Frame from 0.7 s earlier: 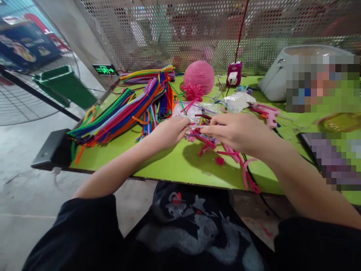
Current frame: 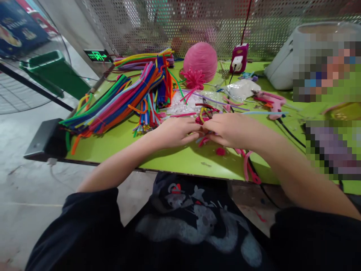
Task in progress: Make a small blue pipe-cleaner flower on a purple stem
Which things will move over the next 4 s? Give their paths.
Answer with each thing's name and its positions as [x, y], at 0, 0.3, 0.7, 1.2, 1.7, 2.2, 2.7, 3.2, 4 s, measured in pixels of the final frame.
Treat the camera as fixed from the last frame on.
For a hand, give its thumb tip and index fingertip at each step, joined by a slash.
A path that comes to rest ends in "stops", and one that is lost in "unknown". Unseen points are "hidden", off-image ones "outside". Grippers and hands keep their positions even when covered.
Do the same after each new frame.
light blue pipe cleaner: [257, 113] [253, 115] [203, 138] [200, 147] [198, 117] [201, 124] [198, 116] [202, 123] [195, 113]
translucent glue stick: hidden [220, 150] [222, 142] [224, 145] [225, 110] [226, 110] [227, 110] hidden hidden
left hand: [196, 133]/[197, 135] [199, 141]/[197, 143] [202, 144]/[196, 141] [204, 144]/[198, 146] [200, 119]/[195, 122] [198, 127]/[197, 127] [203, 123]/[194, 126] [199, 126]/[195, 128] [195, 113]/[186, 118]

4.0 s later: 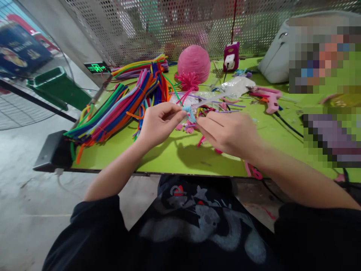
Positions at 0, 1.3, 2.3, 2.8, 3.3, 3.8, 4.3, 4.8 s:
light blue pipe cleaner: [190, 114] [201, 128] [189, 110] [194, 111] [198, 114] [205, 116] [234, 98] [225, 108]
translucent glue stick: hidden [213, 127] [203, 104] [211, 102] [222, 107] [226, 111] [191, 113] [160, 114]
left hand: [190, 114]/[182, 119] [194, 133]/[189, 135] [185, 115]/[179, 120] [191, 118]/[184, 123] [193, 120]/[190, 126] [192, 124]/[195, 125] [171, 112]/[171, 108] [217, 119]/[212, 108]
right hand: [198, 125]/[200, 127] [208, 120]/[204, 123] [199, 118]/[198, 123] [195, 116]/[192, 113] [190, 121]/[189, 115] [190, 123]/[193, 118] [220, 96]/[223, 92] [202, 111]/[206, 114]

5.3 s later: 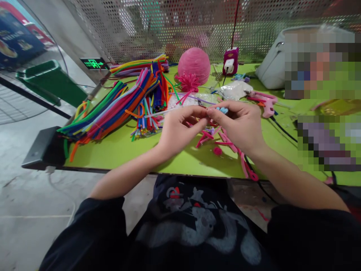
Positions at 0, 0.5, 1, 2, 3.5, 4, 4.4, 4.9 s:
light blue pipe cleaner: [222, 110] [221, 112] [213, 118] [211, 116] [208, 122] [208, 113] [210, 118] [207, 129]
left hand: [209, 120]/[211, 117] [205, 118]/[208, 115] [216, 129]/[214, 114] [207, 120]/[210, 113] [212, 129]/[210, 127] [203, 116]/[201, 110] [208, 120]/[207, 116] [208, 123]/[204, 123]
right hand: [202, 110]/[205, 113] [204, 112]/[204, 117] [208, 104]/[209, 115] [217, 121]/[235, 133] [200, 130]/[217, 129] [202, 120]/[221, 124] [203, 126]/[222, 122] [200, 123]/[204, 124]

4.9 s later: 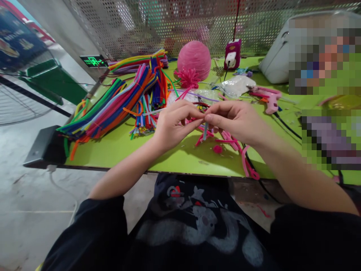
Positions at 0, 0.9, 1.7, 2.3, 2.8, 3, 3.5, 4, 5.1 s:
light blue pipe cleaner: [206, 126] [214, 106] [216, 116] [212, 117] [212, 114] [212, 112] [214, 110] [209, 113] [204, 113]
left hand: [207, 121]/[203, 120] [200, 107]/[189, 110] [202, 120]/[205, 120] [201, 121]/[201, 122] [197, 123]/[195, 123] [196, 123]/[194, 123] [214, 119]/[209, 116] [216, 119]/[206, 123] [206, 120]/[206, 115]
right hand: [198, 121]/[203, 121] [213, 98]/[221, 103] [205, 122]/[205, 116] [208, 119]/[205, 117] [209, 116]/[208, 115] [209, 116]/[209, 114] [209, 110]/[211, 110] [208, 112]/[209, 111] [206, 125]/[204, 123]

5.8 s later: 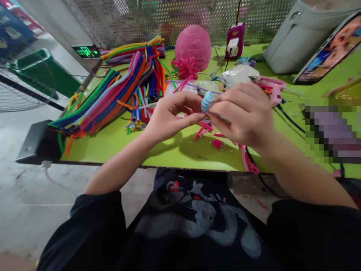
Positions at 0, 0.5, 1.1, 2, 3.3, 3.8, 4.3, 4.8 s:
light blue pipe cleaner: [208, 102] [199, 107] [201, 120] [203, 124] [208, 110] [205, 110] stops
left hand: [204, 124]/[207, 108] [207, 126]/[203, 114] [205, 127]/[203, 119] [209, 138]/[210, 124] [208, 127]/[209, 97] [205, 114]/[213, 97] [206, 111]/[208, 110] [213, 114]/[208, 115]
right hand: [207, 111]/[211, 114] [206, 117]/[205, 117] [201, 125]/[207, 111] [204, 124]/[204, 112] [196, 129]/[203, 130] [193, 134]/[204, 134] [193, 136]/[199, 135] [212, 111]/[207, 116]

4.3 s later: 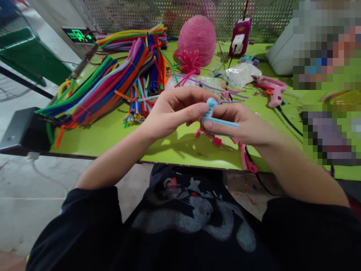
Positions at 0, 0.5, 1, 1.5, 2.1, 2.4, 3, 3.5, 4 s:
light blue pipe cleaner: [210, 108] [211, 108] [214, 110] [209, 120] [189, 136] [197, 130] [197, 135] [197, 116] [197, 112]
left hand: [214, 106]/[214, 106] [220, 110]/[213, 111] [225, 117]/[213, 118] [207, 124]/[203, 128] [195, 131]/[193, 135] [197, 130]/[192, 134] [185, 125]/[180, 130] [198, 120]/[201, 114] [187, 112]/[179, 110]
right hand: [198, 132]/[203, 132] [218, 107]/[212, 112] [224, 105]/[223, 112] [214, 121]/[218, 126] [208, 141]/[216, 142] [208, 134]/[215, 133] [203, 154]/[228, 157] [201, 116]/[199, 109] [213, 109]/[215, 120]

